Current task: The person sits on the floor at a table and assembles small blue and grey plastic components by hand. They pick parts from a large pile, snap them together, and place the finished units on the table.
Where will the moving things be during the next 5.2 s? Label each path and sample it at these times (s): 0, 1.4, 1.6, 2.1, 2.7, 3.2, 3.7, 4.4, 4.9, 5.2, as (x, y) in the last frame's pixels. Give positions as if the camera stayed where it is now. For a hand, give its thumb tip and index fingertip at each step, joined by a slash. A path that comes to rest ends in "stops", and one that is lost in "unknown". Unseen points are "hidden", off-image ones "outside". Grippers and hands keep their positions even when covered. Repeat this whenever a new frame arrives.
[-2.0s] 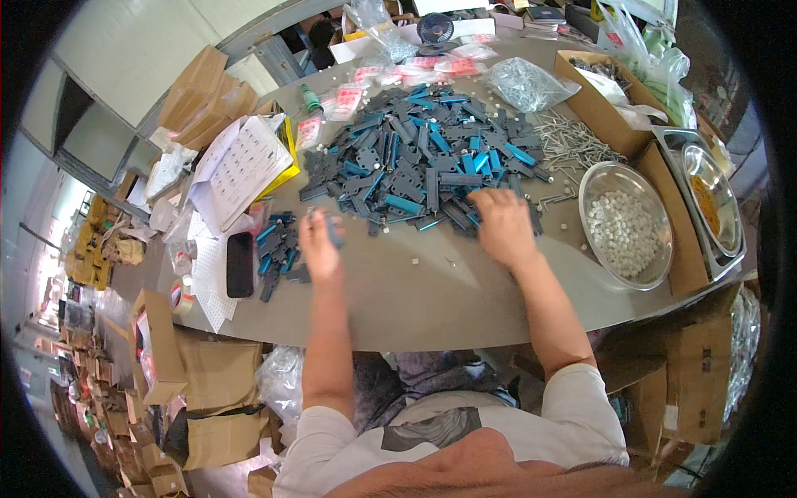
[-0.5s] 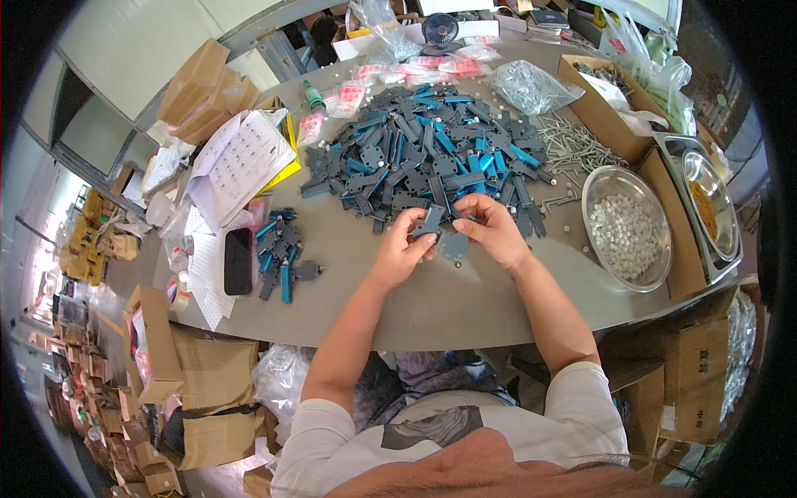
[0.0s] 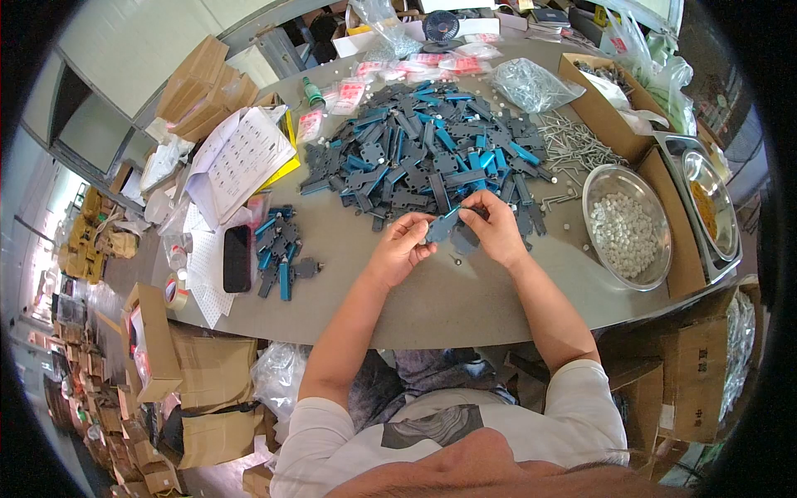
blue and grey plastic latch: (443, 227) (437, 226) (440, 227) (437, 225) (434, 225) (358, 213) (292, 204) stops
grey plastic cover plate: (464, 240) (468, 247) (467, 249) (464, 245) (465, 252) (462, 224) (457, 214) hidden hidden hidden
left hand: (422, 222)/(431, 221) (416, 222)/(427, 222) (423, 229)/(429, 222) (424, 228)/(429, 217) (418, 228)/(423, 216) (308, 221)/(298, 211) (436, 234)/(432, 221) (422, 231)/(424, 207) (430, 236)/(425, 204) (420, 222)/(427, 211)
right hand: (461, 214)/(464, 207) (456, 226)/(457, 222) (457, 229)/(459, 223) (458, 222)/(468, 212) (454, 226)/(455, 226) (465, 203)/(467, 203) (469, 202)/(469, 204) (450, 227)/(449, 214) (436, 238)/(440, 234) (434, 239)/(437, 238)

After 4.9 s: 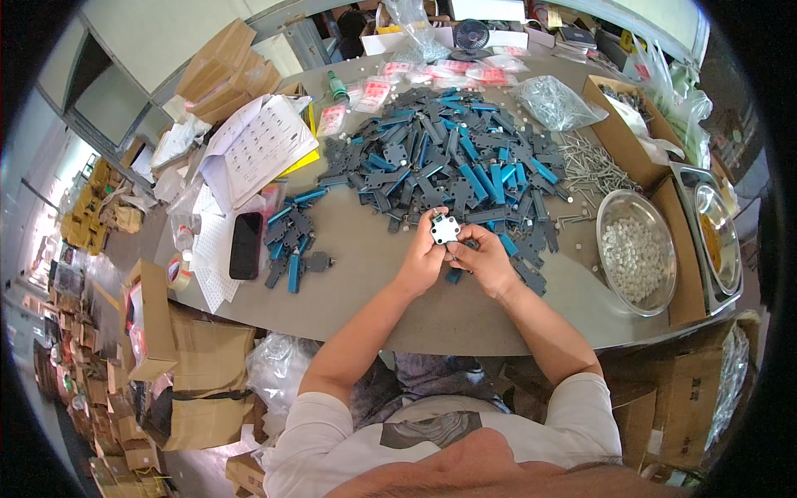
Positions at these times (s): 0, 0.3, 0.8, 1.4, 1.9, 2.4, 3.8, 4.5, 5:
blue and grey plastic latch: (445, 229) (444, 232) (417, 226) (334, 232) stops
blue and grey plastic latch: hidden hidden hidden hidden hidden hidden (415, 233) (379, 219) (319, 214)
left hand: (446, 243)/(444, 211) (437, 228)/(445, 217) (395, 206)/(405, 201) (442, 231)/(434, 217) (431, 223)/(421, 214) (465, 265)/(466, 258) (427, 219)/(433, 211) (381, 202)/(377, 196) (456, 263)/(455, 237)
right hand: (452, 245)/(456, 241) (450, 246)/(452, 245) (458, 241)/(467, 240) (461, 240)/(458, 222) (476, 215)/(475, 206) (488, 205)/(488, 194) (449, 246)/(459, 252) (470, 248)/(484, 243) (521, 267)/(521, 242)

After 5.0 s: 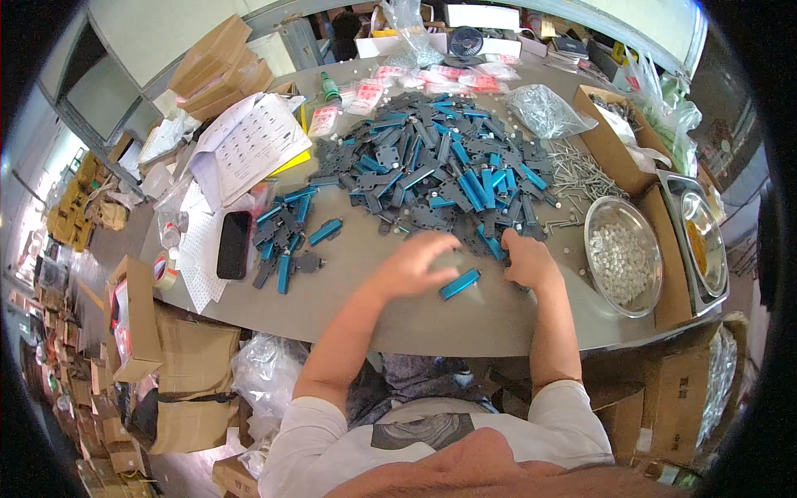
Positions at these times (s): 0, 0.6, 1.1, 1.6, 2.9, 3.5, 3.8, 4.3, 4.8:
blue and grey plastic latch: (460, 284) (435, 239) (434, 229) (428, 232) (320, 208) stops
blue and grey plastic latch: hidden hidden hidden hidden (485, 246) (484, 250) (484, 252) (483, 255) (473, 230)
left hand: (445, 266)/(444, 240) (436, 244)/(439, 226) (440, 240)/(434, 214) (428, 230)/(431, 223) (464, 267)/(479, 251) (465, 220)/(464, 218) (474, 246)/(481, 213) (484, 228)/(485, 231) (446, 197)/(452, 243)
right hand: (509, 269)/(508, 245) (477, 229)/(479, 224) (448, 241)/(450, 239) (447, 240)/(455, 241) (507, 224)/(515, 216) (503, 207)/(504, 192) (482, 215)/(484, 195) (500, 204)/(497, 200) (490, 213)/(484, 211)

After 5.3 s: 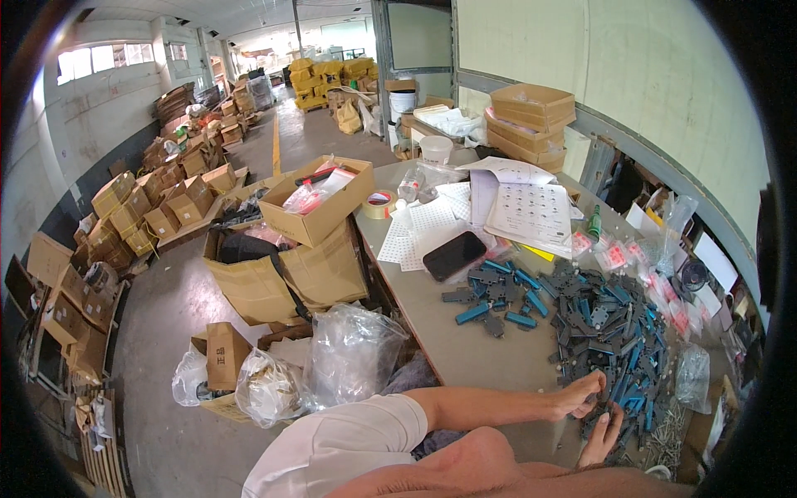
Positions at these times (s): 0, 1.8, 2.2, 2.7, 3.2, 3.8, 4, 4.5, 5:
large pile of blue and grey plastic parts: (608, 339) (608, 339) (608, 339) (608, 339) (614, 352) (617, 359) (628, 372) (630, 383) (628, 384)
blue and grey plastic latch: (595, 411) (586, 396) (583, 389) (527, 277) stops
left hand: (600, 384)/(600, 389) (597, 382)/(609, 384) (600, 375)/(606, 375) (524, 282)/(526, 260) (578, 276)/(570, 263) (598, 319)/(592, 307) (611, 342)/(604, 331) (571, 345)/(569, 328) (573, 369)/(578, 347)
right hand: (609, 413)/(613, 401) (577, 411)/(572, 420) (576, 409)/(572, 418) (565, 406)/(568, 414) (557, 411)/(561, 413) (558, 407)/(568, 405) (548, 411)/(564, 402) (561, 409)/(566, 407) (574, 408)/(576, 407)

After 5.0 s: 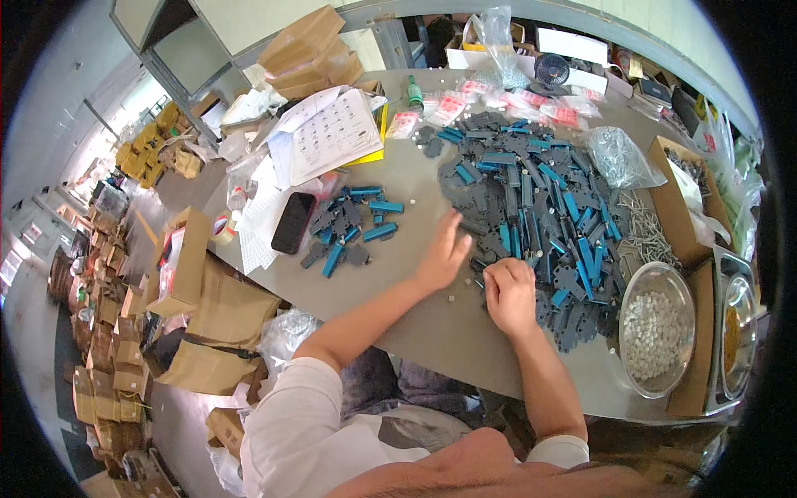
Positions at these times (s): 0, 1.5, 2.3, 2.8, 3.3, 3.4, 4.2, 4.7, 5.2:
grey plastic cover plate: hidden hidden (475, 224) (481, 224) (488, 224) (485, 223) (489, 239) (495, 243) (484, 253)
blue and grey plastic latch: hidden hidden hidden hidden hidden hidden hidden (551, 248) (499, 256)
left hand: (464, 238)/(456, 215) (462, 220)/(466, 205) (471, 235)/(472, 224) (469, 216)/(471, 205) (481, 235)/(484, 218) (474, 233)/(477, 215) (478, 240)/(481, 223) (484, 247)/(483, 228) (489, 258)/(494, 240)
right hand: (487, 277)/(488, 274) (460, 306)/(462, 297) (480, 290)/(485, 276) (532, 261)/(542, 233) (558, 250)/(560, 239) (559, 249)/(561, 240) (540, 251)/(549, 245) (560, 241)/(563, 236) (505, 267)/(508, 246)

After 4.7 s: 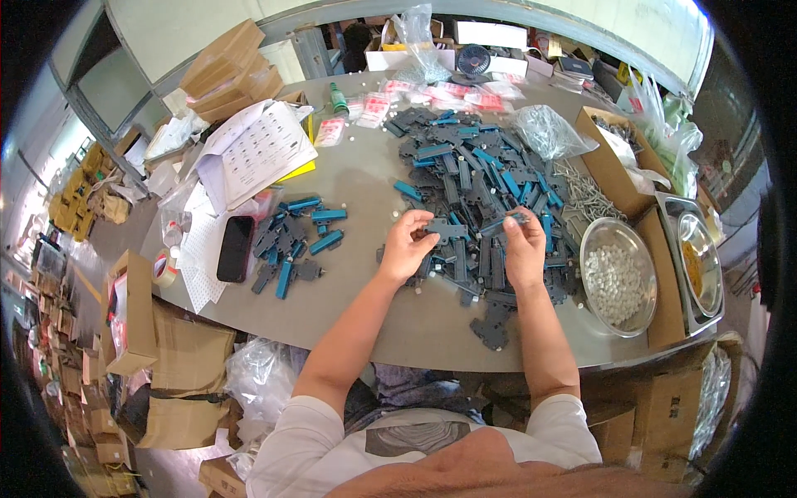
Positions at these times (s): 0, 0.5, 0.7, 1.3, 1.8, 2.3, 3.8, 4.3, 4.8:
grey plastic cover plate: (446, 230) (437, 242) (436, 243) hidden hidden hidden hidden hidden hidden
blue and grey plastic latch: (504, 223) (455, 240) (456, 241) (457, 234) (454, 237) (340, 205) hidden (336, 220) (336, 220)
grey plastic cover plate: hidden hidden hidden hidden hidden hidden hidden (412, 232) (434, 229)
left hand: (436, 236)/(431, 218) (443, 245)/(445, 227) (447, 248)/(449, 227) (440, 238)/(440, 225) (435, 237)/(436, 224) (338, 206)/(324, 199) (364, 218)/(352, 204) (407, 224)/(408, 218) (428, 241)/(437, 237)
right hand: (511, 216)/(512, 211) (462, 250)/(462, 229) (462, 250)/(463, 235) (468, 245)/(477, 236) (471, 242)/(477, 244) (449, 275)/(462, 243) (478, 242)/(482, 234) (459, 255)/(467, 243) (475, 240)/(483, 233)

